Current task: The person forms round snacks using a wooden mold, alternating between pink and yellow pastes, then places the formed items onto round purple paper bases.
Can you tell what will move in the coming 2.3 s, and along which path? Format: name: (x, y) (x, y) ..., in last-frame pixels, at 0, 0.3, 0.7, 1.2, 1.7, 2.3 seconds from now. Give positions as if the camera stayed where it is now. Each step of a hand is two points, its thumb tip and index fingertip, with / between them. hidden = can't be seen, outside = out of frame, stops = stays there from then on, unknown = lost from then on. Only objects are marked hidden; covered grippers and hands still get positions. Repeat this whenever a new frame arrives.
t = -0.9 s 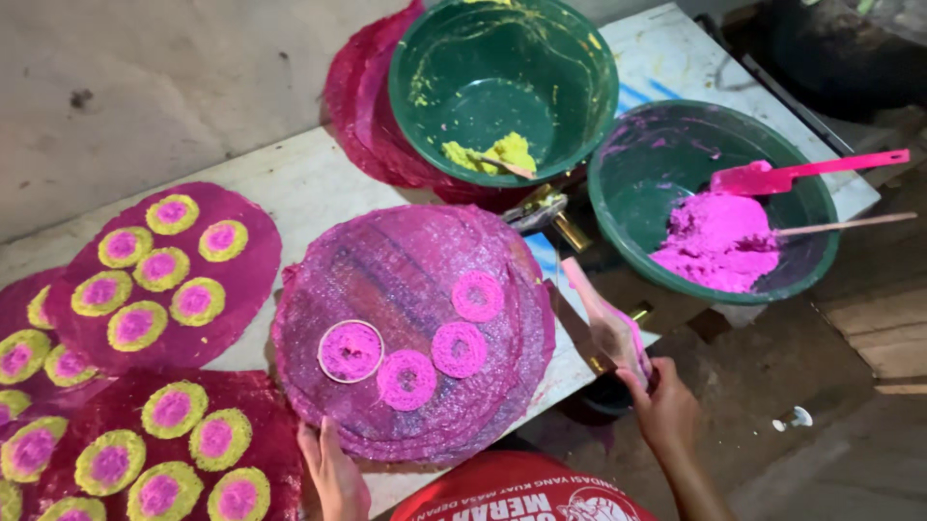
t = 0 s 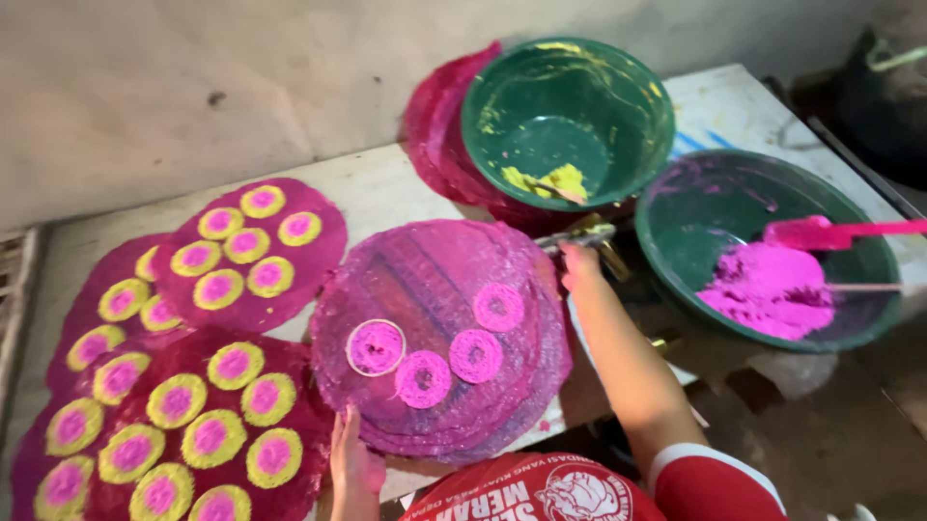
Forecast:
wooden press mold with yellow paste: (587, 239) (599, 257) (634, 298) (426, 354) (616, 257) (659, 282)
left hand: (349, 409)/(351, 395) (331, 420)/(336, 404) (323, 414)/(318, 400) (277, 381)/(313, 294) (389, 476)/(382, 459) (367, 418)/(354, 390)
right hand: (551, 224)/(547, 225) (589, 264)/(569, 261) (642, 366)/(612, 360) (515, 385)/(487, 379) (617, 347)/(572, 301) (656, 366)/(610, 312)

